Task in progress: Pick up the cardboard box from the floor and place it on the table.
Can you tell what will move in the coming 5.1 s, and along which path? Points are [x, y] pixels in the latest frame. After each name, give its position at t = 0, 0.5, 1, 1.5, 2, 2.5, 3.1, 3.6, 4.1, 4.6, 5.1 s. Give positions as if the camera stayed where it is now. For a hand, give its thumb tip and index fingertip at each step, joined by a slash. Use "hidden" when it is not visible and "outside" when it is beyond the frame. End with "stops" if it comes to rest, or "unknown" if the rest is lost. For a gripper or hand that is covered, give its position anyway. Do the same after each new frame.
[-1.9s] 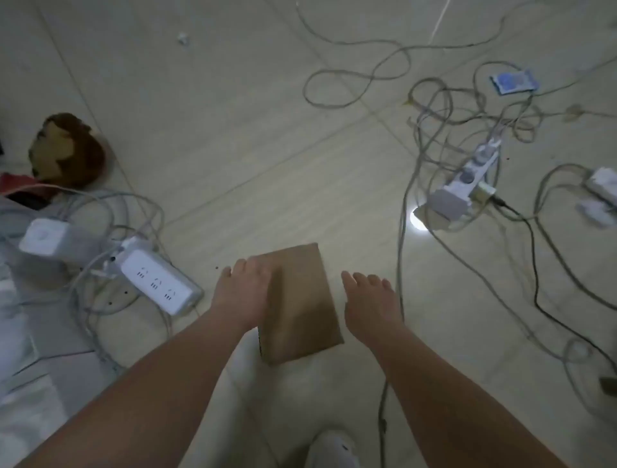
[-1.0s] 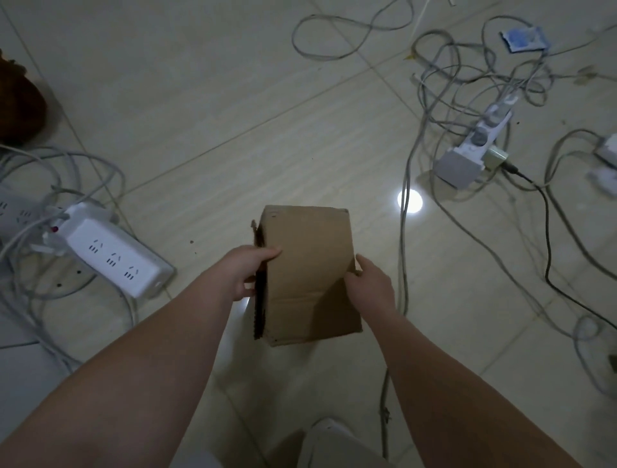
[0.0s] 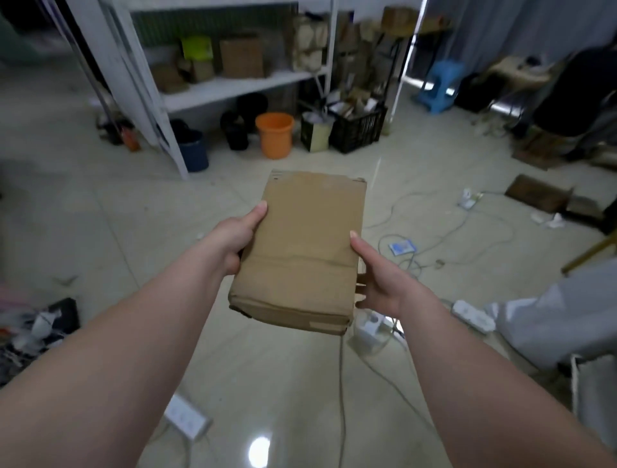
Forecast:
brown cardboard box: [302, 251] [328, 136] [289, 27] [291, 15] [335, 2] [353, 10] outside outside outside [443, 0] outside
left hand: [270, 199]/[269, 229] [301, 87]/[264, 59] [264, 7]/[244, 21] [271, 7]/[273, 30] outside/[322, 11] [341, 0]/[342, 18] outside outside outside outside outside/[449, 1]
right hand: [343, 237]/[334, 246] [332, 136]/[387, 98] [293, 21]/[338, 12] outside/[314, 29] outside/[353, 20] outside/[368, 26] outside/[379, 14] outside/[421, 10] outside/[446, 5] outside/[453, 7] outside

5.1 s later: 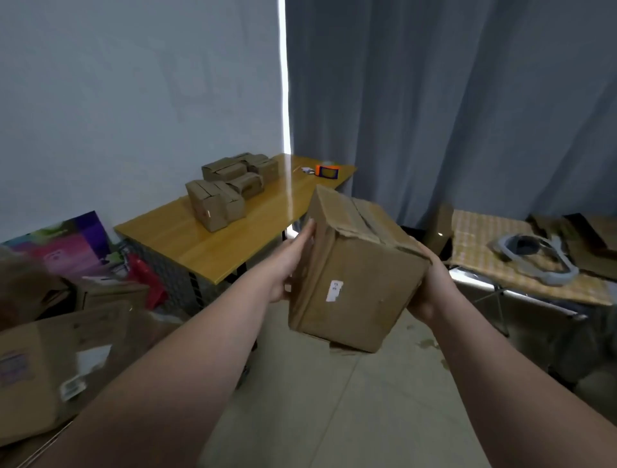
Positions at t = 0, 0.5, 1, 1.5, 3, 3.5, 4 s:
brown cardboard box: [355, 270] [401, 148] [332, 135] [293, 129] [274, 136] [275, 138] [288, 125]
left hand: [321, 215]/[321, 246] [337, 185]/[348, 192] [301, 165]/[303, 165] [277, 165]/[266, 158] [289, 175]/[264, 168] [284, 180]/[273, 166] [291, 172]/[280, 158]
right hand: [398, 239]/[379, 242] [393, 180]/[382, 182] [332, 156]/[327, 157] [296, 157]/[293, 161] [282, 169]/[288, 168] [289, 165]/[296, 175] [307, 167]/[310, 170]

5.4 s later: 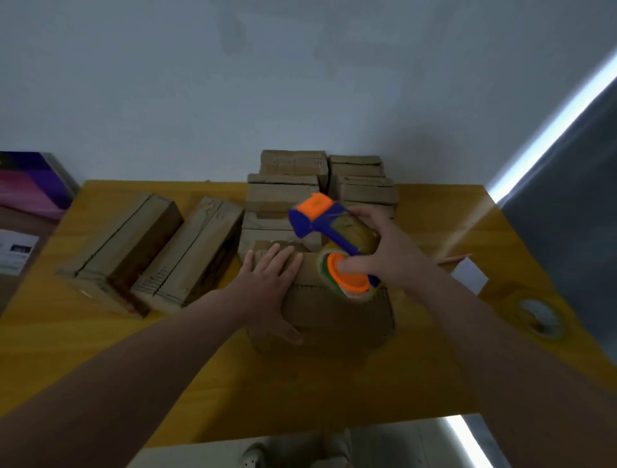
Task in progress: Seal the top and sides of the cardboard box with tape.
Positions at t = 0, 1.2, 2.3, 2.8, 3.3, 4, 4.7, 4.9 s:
brown cardboard box: [320, 304] [320, 304] [320, 304] [320, 304] [335, 281] [353, 276] [355, 269] [356, 266]
orange and blue tape dispenser: [337, 243] [330, 258] [330, 271] [331, 270] [350, 269] [381, 268] [391, 277] [400, 280]
left hand: [302, 338]/[303, 251] [277, 253]/[286, 257] [240, 285]/[240, 268] [292, 331]/[280, 241] [287, 327]/[292, 244] [319, 324]/[329, 249] [341, 326]/[341, 246] [344, 328]/[346, 247]
right hand: [330, 262]/[344, 208] [341, 280]/[325, 227] [348, 285]/[321, 237] [347, 282]/[322, 236] [362, 286]/[344, 241] [398, 282]/[377, 242] [403, 293]/[389, 251] [417, 299]/[401, 254]

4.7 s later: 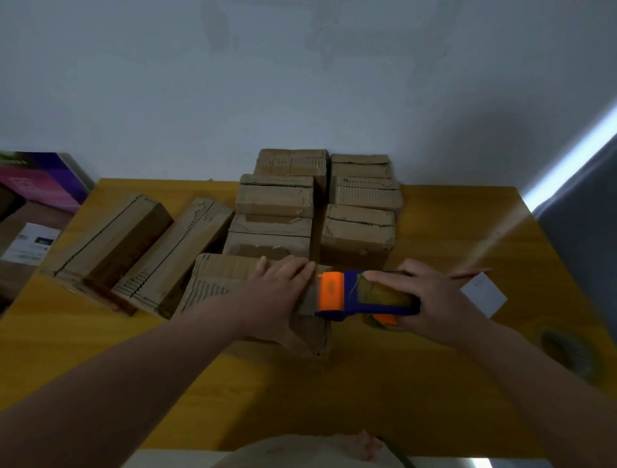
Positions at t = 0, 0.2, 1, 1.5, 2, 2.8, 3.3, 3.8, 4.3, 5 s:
brown cardboard box: [255, 307] [257, 305] [258, 305] [257, 308] [246, 308] [284, 317] [331, 325] [351, 322] [336, 306] [311, 321]
orange and blue tape dispenser: [369, 296] [379, 300] [367, 298] [375, 311] [363, 257] [374, 272] [417, 315] [436, 364] [439, 305] [369, 308]
left hand: [308, 347]/[318, 257] [312, 349]/[324, 258] [319, 351]/[323, 260] [326, 356]/[335, 274] [265, 322]/[245, 263] [321, 364]/[344, 303] [348, 377]/[407, 377] [309, 324]/[361, 310] [314, 348]/[358, 315] [311, 280]/[311, 282]
right hand: [381, 315]/[365, 268] [397, 323]/[378, 272] [359, 294]/[334, 269] [360, 312]/[350, 287] [352, 255]/[366, 234] [364, 267]/[371, 245] [411, 298]/[412, 283] [429, 320]/[431, 320] [424, 330]/[463, 284] [376, 352]/[387, 284]

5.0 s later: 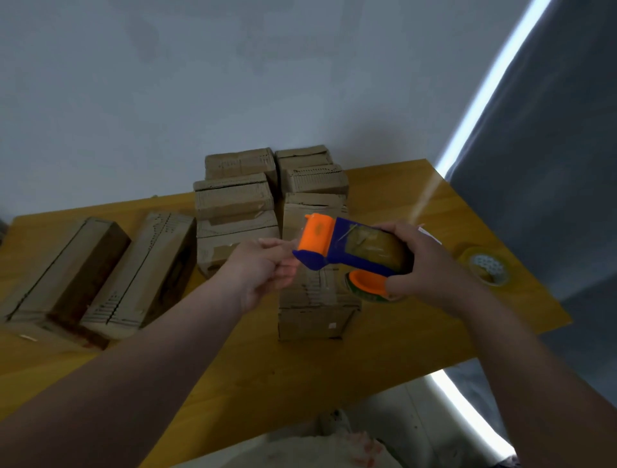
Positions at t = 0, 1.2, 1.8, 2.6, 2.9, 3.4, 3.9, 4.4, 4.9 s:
brown cardboard box: [318, 280] [318, 280] [318, 280] [325, 269] [329, 267] [339, 268] stops
orange and blue tape dispenser: [355, 253] [376, 297] [376, 302] [372, 298] [372, 298] [425, 299] [424, 308] [411, 298] [397, 286]
left hand: [299, 249]/[299, 251] [267, 299]/[267, 317] [273, 306]/[267, 319] [319, 324]/[288, 264] [342, 345]/[321, 279] [341, 354]/[323, 281] [343, 355]/[329, 280] [355, 354]/[361, 288] [335, 324]/[357, 282]
right hand: [369, 286]/[365, 229] [397, 315]/[375, 262] [391, 322]/[376, 270] [383, 316]/[372, 265] [381, 315]/[370, 266] [437, 327]/[422, 274] [434, 329]/[410, 286] [416, 298]/[380, 278] [393, 298]/[385, 259]

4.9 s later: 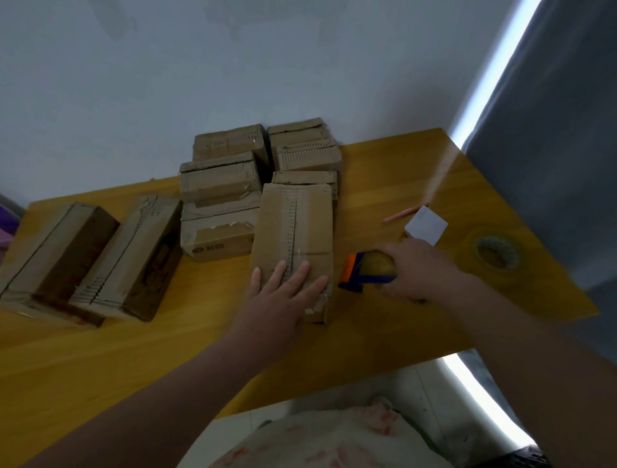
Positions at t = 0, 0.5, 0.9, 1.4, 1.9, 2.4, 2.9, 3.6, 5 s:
brown cardboard box: [292, 251] [293, 250] [273, 286] [278, 288] [273, 285] [282, 284] stops
orange and blue tape dispenser: [378, 272] [385, 293] [380, 297] stops
left hand: [305, 311]/[323, 268] [299, 275]/[307, 260] [293, 208]/[304, 210] [313, 252]/[318, 225] [314, 275]/[315, 229] [289, 270]/[295, 247] [269, 246]/[238, 203] [273, 252]/[281, 220] [276, 262]/[280, 246]
right hand: [374, 284]/[370, 242] [365, 268]/[360, 229] [325, 237]/[299, 221] [324, 247]/[304, 231] [311, 232]/[309, 228] [306, 211]/[323, 235] [271, 207]/[272, 211] [283, 208]/[285, 214] [309, 254]/[294, 225]

